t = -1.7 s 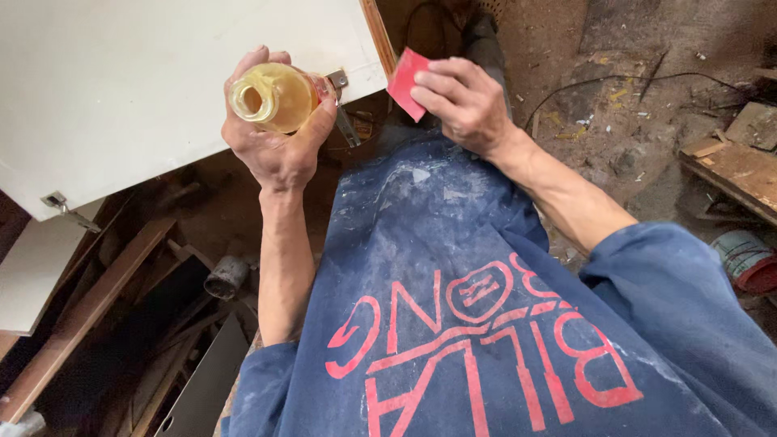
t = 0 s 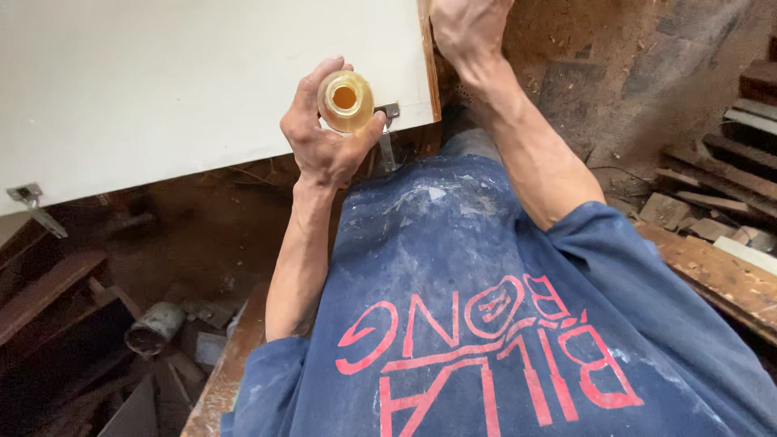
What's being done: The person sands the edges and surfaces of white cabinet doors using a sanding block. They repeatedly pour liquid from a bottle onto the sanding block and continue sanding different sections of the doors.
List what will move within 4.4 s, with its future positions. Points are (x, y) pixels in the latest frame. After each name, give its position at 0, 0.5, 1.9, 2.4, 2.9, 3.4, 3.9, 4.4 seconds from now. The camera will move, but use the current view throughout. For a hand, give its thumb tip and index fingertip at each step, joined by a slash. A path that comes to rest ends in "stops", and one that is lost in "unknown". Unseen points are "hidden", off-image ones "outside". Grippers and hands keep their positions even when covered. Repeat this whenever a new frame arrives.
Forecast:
plastic bottle of amber glue: (345, 103) (335, 101) (363, 38) outside outside outside outside outside
left hand: (381, 107)/(338, 56) (371, 107)/(332, 53) (390, 48)/outside (427, 2)/outside (448, 6)/outside (442, 12)/outside (435, 14)/outside (432, 14)/outside

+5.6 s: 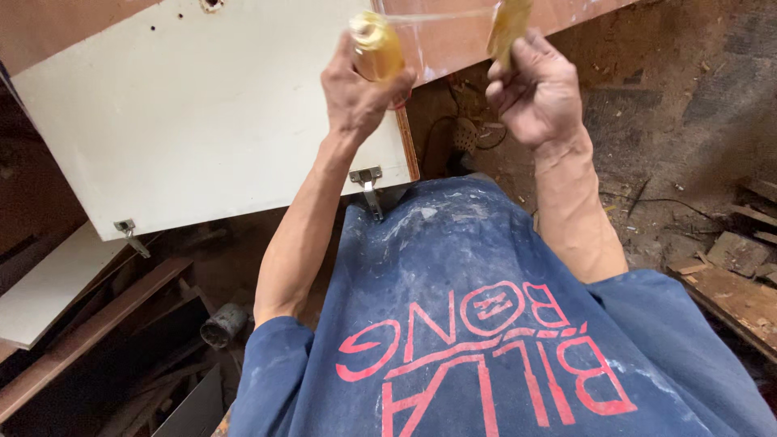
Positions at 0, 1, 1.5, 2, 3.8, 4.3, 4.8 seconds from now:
plastic bottle of amber glue: (378, 52) (289, 60) (285, 77) (281, 83) (279, 88) (283, 90) (292, 95)
red and yellow spreader card: (509, 29) (407, 37) (392, 49) (394, 22) hidden outside hidden
left hand: (412, 66)/(379, 23) (324, 66)/(281, 25) (318, 81)/(275, 40) (315, 87)/(274, 48) (310, 95)/(274, 56) (313, 98)/(281, 61) (323, 100)/(289, 62)
right hand: (524, 39)/(510, 29) (414, 43)/(411, 58) (409, 50)/(405, 61) (420, 25)/(413, 35) outside outside outside

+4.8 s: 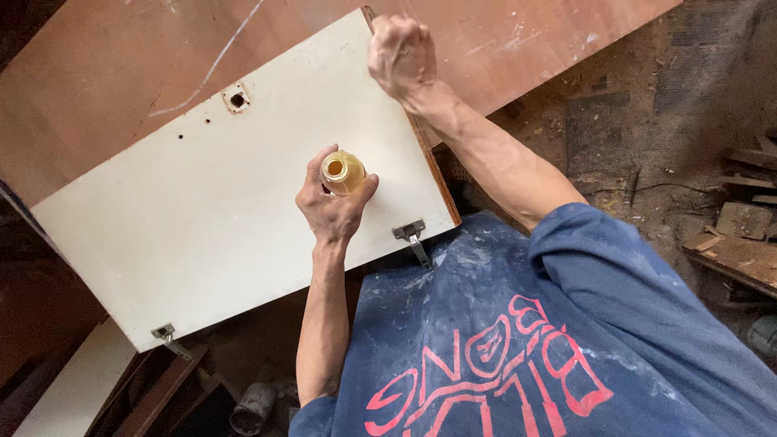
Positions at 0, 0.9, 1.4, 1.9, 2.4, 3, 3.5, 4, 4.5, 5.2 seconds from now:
plastic bottle of amber glue: (342, 175) (350, 183) (344, 189) (343, 191) (356, 210) (375, 221) (346, 221) (401, 201) (424, 211) (434, 211)
red and yellow spreader card: hidden hidden (405, 88) (417, 132) (429, 174) (411, 144) (403, 115) (498, 167) (507, 190) (510, 189)
left hand: (373, 174)/(335, 146) (382, 185)/(346, 158) (375, 189)/(340, 162) (371, 196)/(341, 165) (387, 211)/(353, 183) (408, 218)/(364, 195) (382, 217)/(338, 196) (412, 208)/(394, 176) (423, 216)/(429, 183) (427, 222)/(438, 184)
right hand: (379, 34)/(378, 50) (423, 88)/(422, 106) (415, 91)/(412, 108) (429, 130)/(428, 143) (446, 184)/(442, 180) (416, 156)/(416, 161) (408, 137)/(405, 144) (514, 172)/(508, 168) (522, 195)/(514, 188) (525, 192)/(517, 187)

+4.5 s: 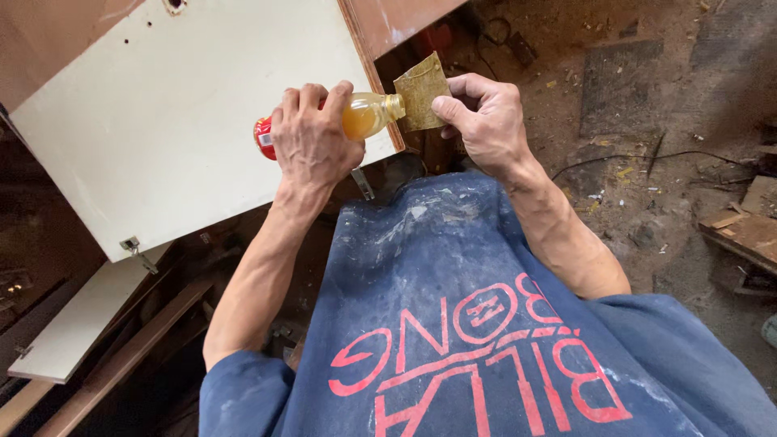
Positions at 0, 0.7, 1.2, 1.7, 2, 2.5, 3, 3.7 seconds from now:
plastic bottle of amber glue: (345, 121) (354, 121) (349, 121) (346, 125) (346, 126) (356, 124) (353, 110) (295, 87)
red and yellow spreader card: (422, 95) (434, 99) (430, 98) (425, 102) (425, 103) (426, 102) (432, 98) (405, 97)
left hand: (346, 129)/(346, 87) (348, 135)/(355, 88) (346, 135)/(350, 91) (347, 139)/(347, 95) (347, 142)/(347, 97) (358, 142)/(353, 95) (381, 115)/(346, 74) (339, 95)/(287, 54)
right hand: (438, 100)/(433, 94) (450, 103)/(445, 98) (446, 103)/(441, 99) (441, 107)/(436, 102) (441, 108)/(436, 103) (444, 104)/(437, 98) (452, 95)/(440, 91) (419, 98)/(417, 95)

